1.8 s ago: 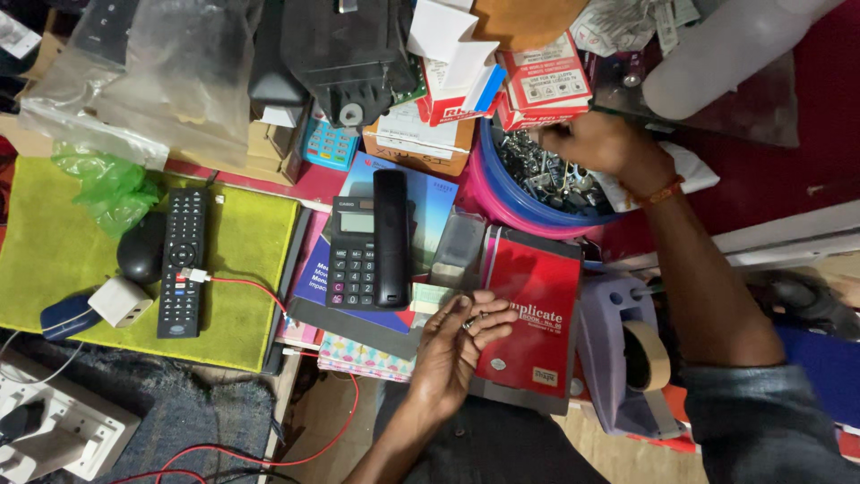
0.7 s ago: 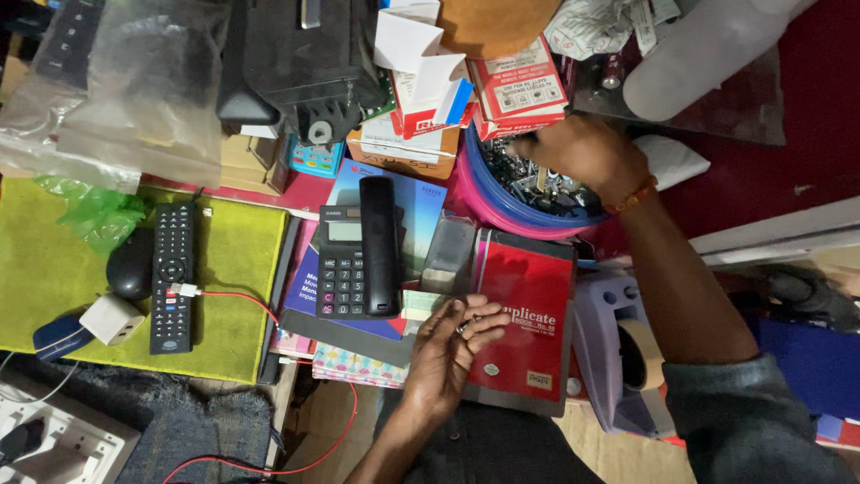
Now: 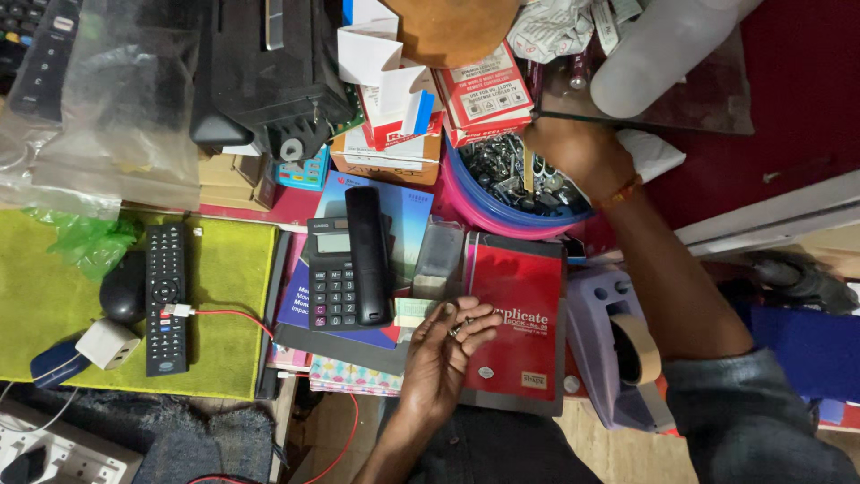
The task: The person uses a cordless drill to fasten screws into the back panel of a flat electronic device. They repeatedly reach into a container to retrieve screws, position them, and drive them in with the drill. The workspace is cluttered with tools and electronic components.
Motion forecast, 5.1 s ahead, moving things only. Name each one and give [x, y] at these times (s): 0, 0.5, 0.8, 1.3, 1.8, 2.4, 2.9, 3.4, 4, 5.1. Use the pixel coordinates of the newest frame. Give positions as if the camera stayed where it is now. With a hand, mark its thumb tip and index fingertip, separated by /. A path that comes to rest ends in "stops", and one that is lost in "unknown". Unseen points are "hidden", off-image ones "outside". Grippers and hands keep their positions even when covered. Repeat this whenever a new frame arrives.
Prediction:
right hand: [518, 126]/[542, 122] [514, 149]/[518, 146] [467, 152]/[470, 130] [511, 116]/[527, 56] [467, 146]/[469, 131] [492, 147]/[511, 152] [507, 163]/[513, 160] [511, 164]/[477, 152] [535, 172]/[494, 157] [495, 134]/[501, 107]

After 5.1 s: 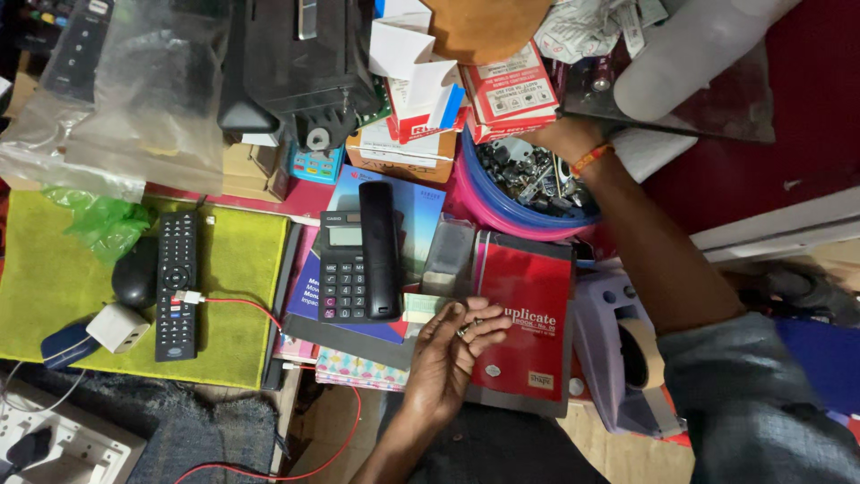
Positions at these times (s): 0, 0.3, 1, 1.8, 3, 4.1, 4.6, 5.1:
right hand: [510, 131]/[517, 105] [527, 121]/[536, 92] [544, 117]/[564, 83] [508, 144]/[509, 120] [547, 147]/[526, 138] [510, 129]/[523, 112] [518, 143]/[518, 122] [513, 133]/[522, 109]

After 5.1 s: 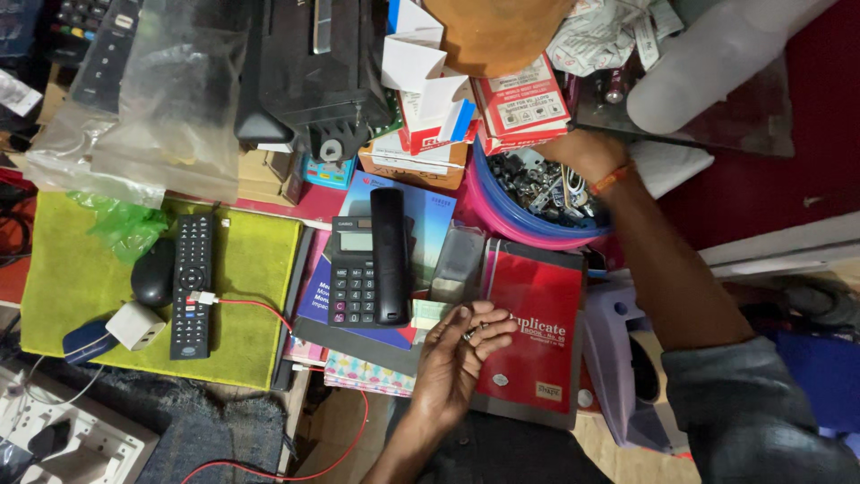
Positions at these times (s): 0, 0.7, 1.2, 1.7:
right hand: [527, 137]/[537, 114] [535, 135]/[537, 120] [538, 135]/[551, 103] [535, 133]/[549, 110]

